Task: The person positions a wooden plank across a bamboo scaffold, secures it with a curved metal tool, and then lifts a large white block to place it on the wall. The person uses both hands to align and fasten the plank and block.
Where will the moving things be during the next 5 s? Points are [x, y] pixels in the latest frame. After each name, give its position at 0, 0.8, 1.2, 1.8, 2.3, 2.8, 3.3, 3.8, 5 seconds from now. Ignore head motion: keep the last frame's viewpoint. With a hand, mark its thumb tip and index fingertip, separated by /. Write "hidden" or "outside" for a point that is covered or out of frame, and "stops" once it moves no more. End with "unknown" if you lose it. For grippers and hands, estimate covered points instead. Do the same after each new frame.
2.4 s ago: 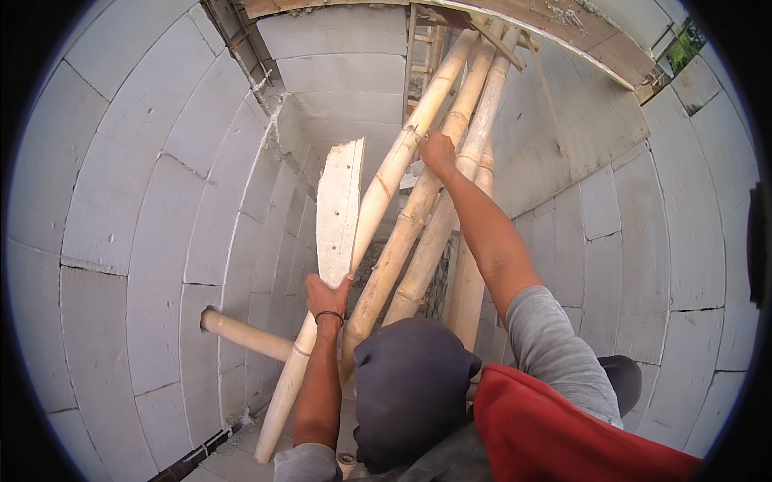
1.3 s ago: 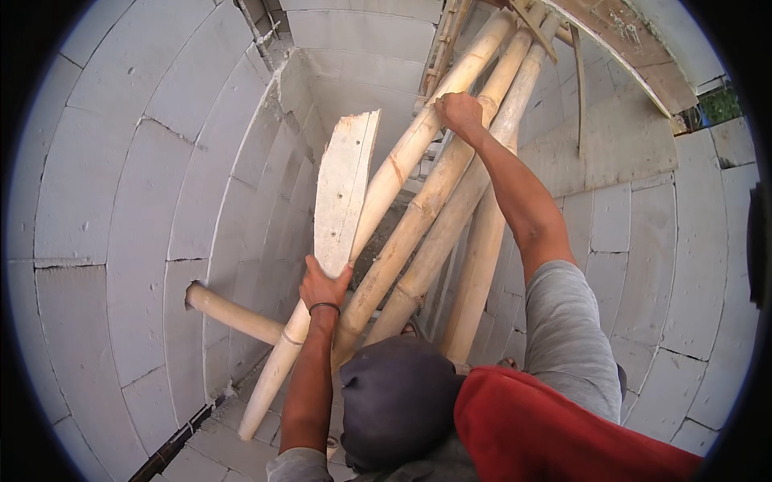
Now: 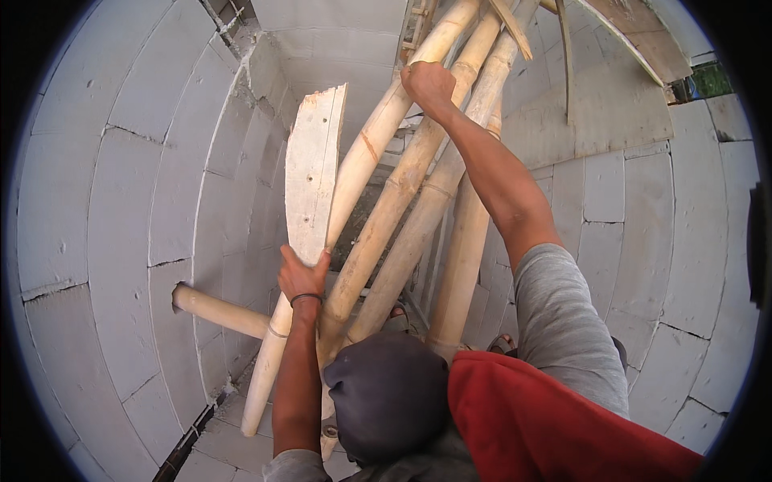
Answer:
pale tapered wooden plank: [311, 176] [316, 179] [317, 177] [316, 181] [318, 176] [320, 179] [301, 175] [440, 187] [403, 203]
curved bamboo pole with orange mark: [368, 146] [370, 147] [371, 147] [370, 150] [372, 147] [375, 149] [359, 150] [379, 158] [310, 255]
bunch of metal nails: hidden hidden [414, 70] [418, 76] [420, 74] [469, 27] [454, 193] hidden hidden
left hand: [325, 251]/[295, 254] [328, 254]/[299, 256] [329, 252]/[298, 254] [328, 255]/[297, 256] [329, 252]/[299, 254] [331, 254]/[300, 255] [313, 248]/[283, 251] [397, 244]/[379, 228] [313, 298]/[291, 288]
right hand: [404, 70]/[416, 76] [422, 62]/[433, 70] [411, 74]/[425, 75] [420, 63]/[431, 73] [424, 60]/[434, 68] [475, 14]/[487, 27] [473, 172]/[460, 173] [435, 203]/[426, 195] [405, 208]/[401, 201]

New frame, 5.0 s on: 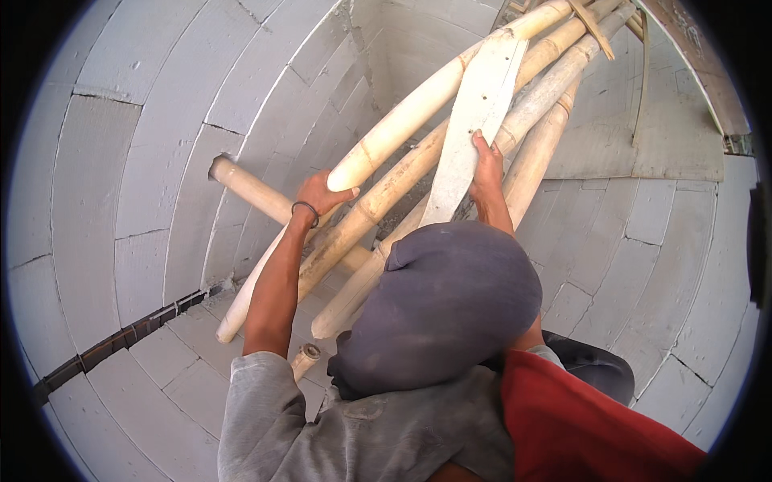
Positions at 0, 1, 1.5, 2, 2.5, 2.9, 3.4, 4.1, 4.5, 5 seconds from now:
pale tapered wooden plank: [472, 130] [561, 168] [535, 173] [557, 123] [551, 133] [553, 142] [526, 151] [523, 150] [546, 123] [532, 102]
curved bamboo pole with orange mark: [368, 154] [476, 68] stops
greyish bamboo pole: [521, 118] [521, 118] [521, 118] [521, 118] [521, 118] [511, 135] [491, 138] [480, 161] [494, 154] [474, 132]
left hand: [356, 193]/[337, 183] [397, 234]/[376, 207] [386, 242]/[358, 210] [376, 245]/[339, 208] [377, 248]/[339, 214] [375, 264]/[354, 238] [365, 293]/[348, 265] [367, 308]/[355, 284] [398, 298]/[387, 270] [372, 272]/[358, 243]
right hand: [473, 132]/[469, 130] [567, 159]/[566, 163] [543, 139]/[554, 142] [539, 143]/[551, 145] [540, 144]/[551, 147] [546, 146]/[554, 150] [528, 152]/[518, 149] [523, 155]/[514, 149] [546, 129]/[536, 124] [534, 106]/[522, 101]

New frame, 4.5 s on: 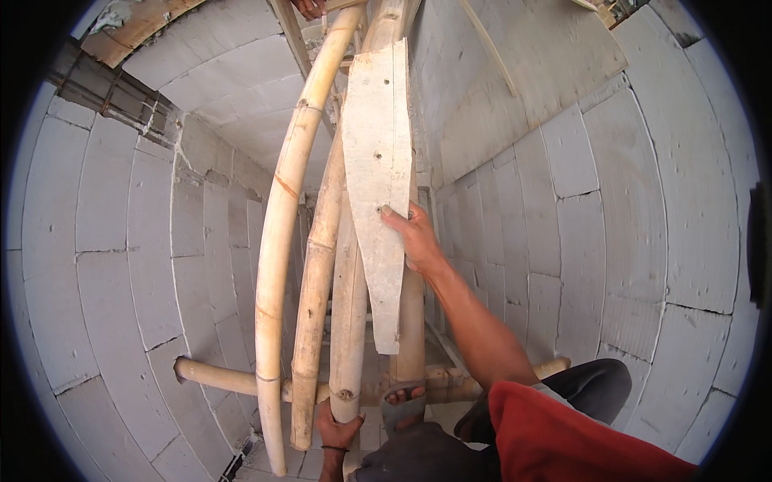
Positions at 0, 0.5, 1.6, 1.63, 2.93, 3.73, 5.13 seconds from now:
pale tapered wooden plank: [380, 199] [350, 192] [468, 178] [467, 189] [518, 216] [493, 192] [525, 209]
tan bamboo pole with dark blemishes: [322, 235] [322, 235] [322, 235] [322, 235] [360, 240] [409, 203] [463, 255]
greyish bamboo pole: [350, 271] [317, 268] [403, 185] [406, 186] [494, 234] stops
left hand: [362, 417]/[340, 399] [327, 412]/[303, 396] [422, 337]/[388, 322] [427, 332]/[393, 317] [362, 398]/[336, 377] [413, 303]/[400, 279] [448, 351]/[435, 324]
right hand: [380, 210]/[373, 203] [350, 200]/[342, 195] [475, 164]/[444, 162] [477, 176]/[447, 174] [523, 193]/[501, 194] [502, 167]/[471, 162] [531, 184]/[505, 180]

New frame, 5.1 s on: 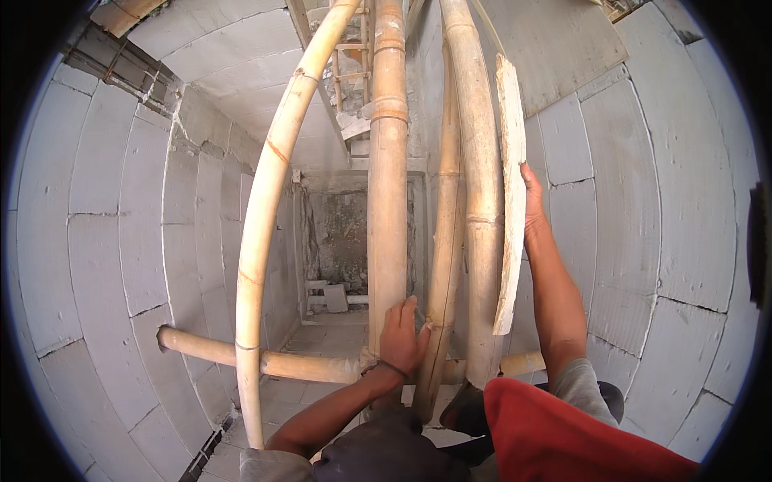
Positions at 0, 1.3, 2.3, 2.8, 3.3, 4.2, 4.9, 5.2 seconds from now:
pale tapered wooden plank: [514, 187] [514, 207] [504, 232] [504, 236] [484, 225] [460, 252] [455, 262] [450, 243]
curved bamboo pole with orange mark: [276, 153] [276, 153] [317, 190] [336, 212] [350, 130] [341, 170] [339, 170] [351, 138]
tan bamboo pole with dark blemishes: [448, 229] [426, 183] [428, 194] stops
left hand: [428, 328]/[416, 299] [424, 163]/[398, 151] [325, 306]/[301, 299] [353, 278]/[328, 277] [348, 278]/[326, 275] [351, 266]/[319, 274] [347, 272]/[318, 273] [355, 272]/[330, 275]
right hand: [520, 161]/[494, 158] [522, 192]/[499, 188] [506, 216]/[489, 210] [507, 218]/[491, 214] [484, 230]/[475, 223] [462, 259]/[457, 264] [458, 279]/[450, 276] [459, 273]/[450, 269]

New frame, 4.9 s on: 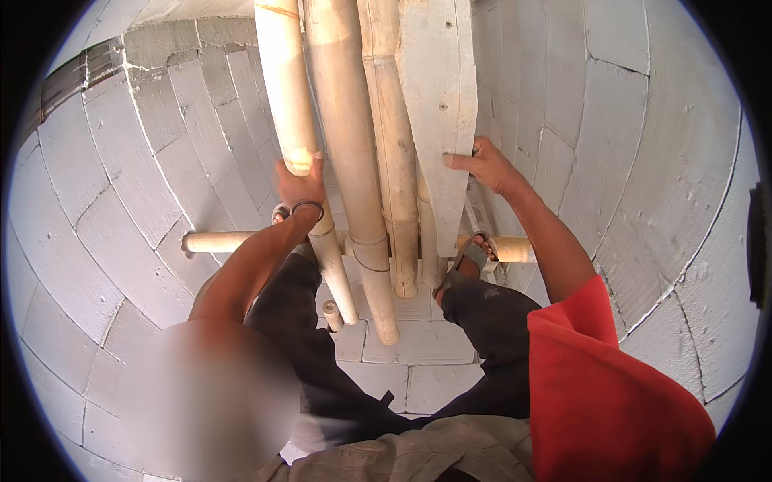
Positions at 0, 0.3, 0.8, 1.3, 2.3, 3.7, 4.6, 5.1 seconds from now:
pale tapered wooden plank: [443, 139] [436, 116] [456, 104] [451, 107] [454, 111] [420, 107] [405, 41] [398, 10]
curved bamboo pole with orange mark: [281, 54] [287, 15] outside outside [277, 17] [242, 34] [251, 43] [249, 43]
left hand: [320, 154]/[293, 160] [327, 154]/[306, 157] [337, 154]/[324, 146] [315, 6]/[307, 8] [274, 31]/[285, 27] [268, 44]/[254, 37] [276, 36]/[248, 42] [279, 38]/[246, 46]
right hand: [443, 163]/[439, 153] [444, 157]/[437, 146] [450, 148]/[453, 136] [449, 150]/[452, 139] [444, 154]/[450, 142] [438, 166]/[435, 154] [420, 89]/[431, 75] [405, 26]/[434, 9]

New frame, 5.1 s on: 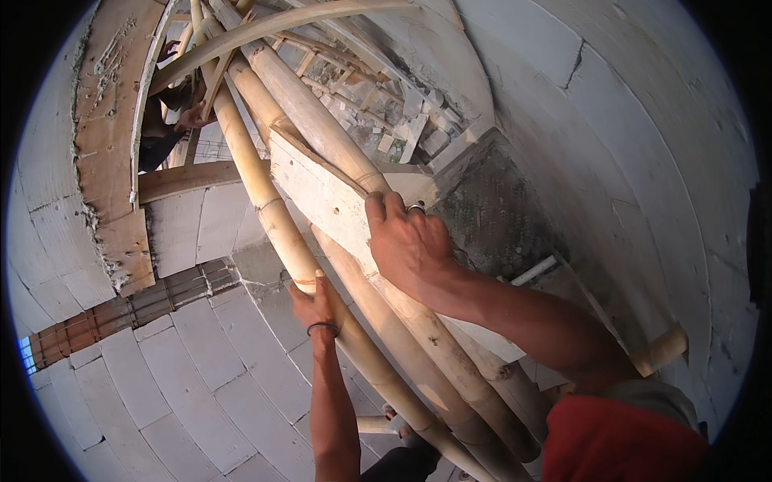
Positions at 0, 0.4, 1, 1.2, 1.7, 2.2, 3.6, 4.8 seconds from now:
pale tapered wooden plank: [359, 229] [355, 227] [371, 204] [376, 206] [376, 209] [368, 213] [374, 206] [373, 206]
curved bamboo pole with orange mark: [308, 278] [310, 269] [316, 265] stops
left hand: [322, 272]/[306, 281] [320, 268]/[311, 273] [335, 267]/[319, 262] [334, 267]/[325, 259] [321, 259]/[326, 254] [301, 240]/[314, 237] [287, 236]/[301, 232] [305, 242]/[302, 236]
right hand: [377, 236]/[386, 205] [359, 248]/[387, 196] [369, 235]/[408, 200] [374, 229]/[412, 202] [369, 228]/[409, 198] [365, 230]/[403, 203] [366, 232]/[413, 197] [364, 229]/[408, 189]

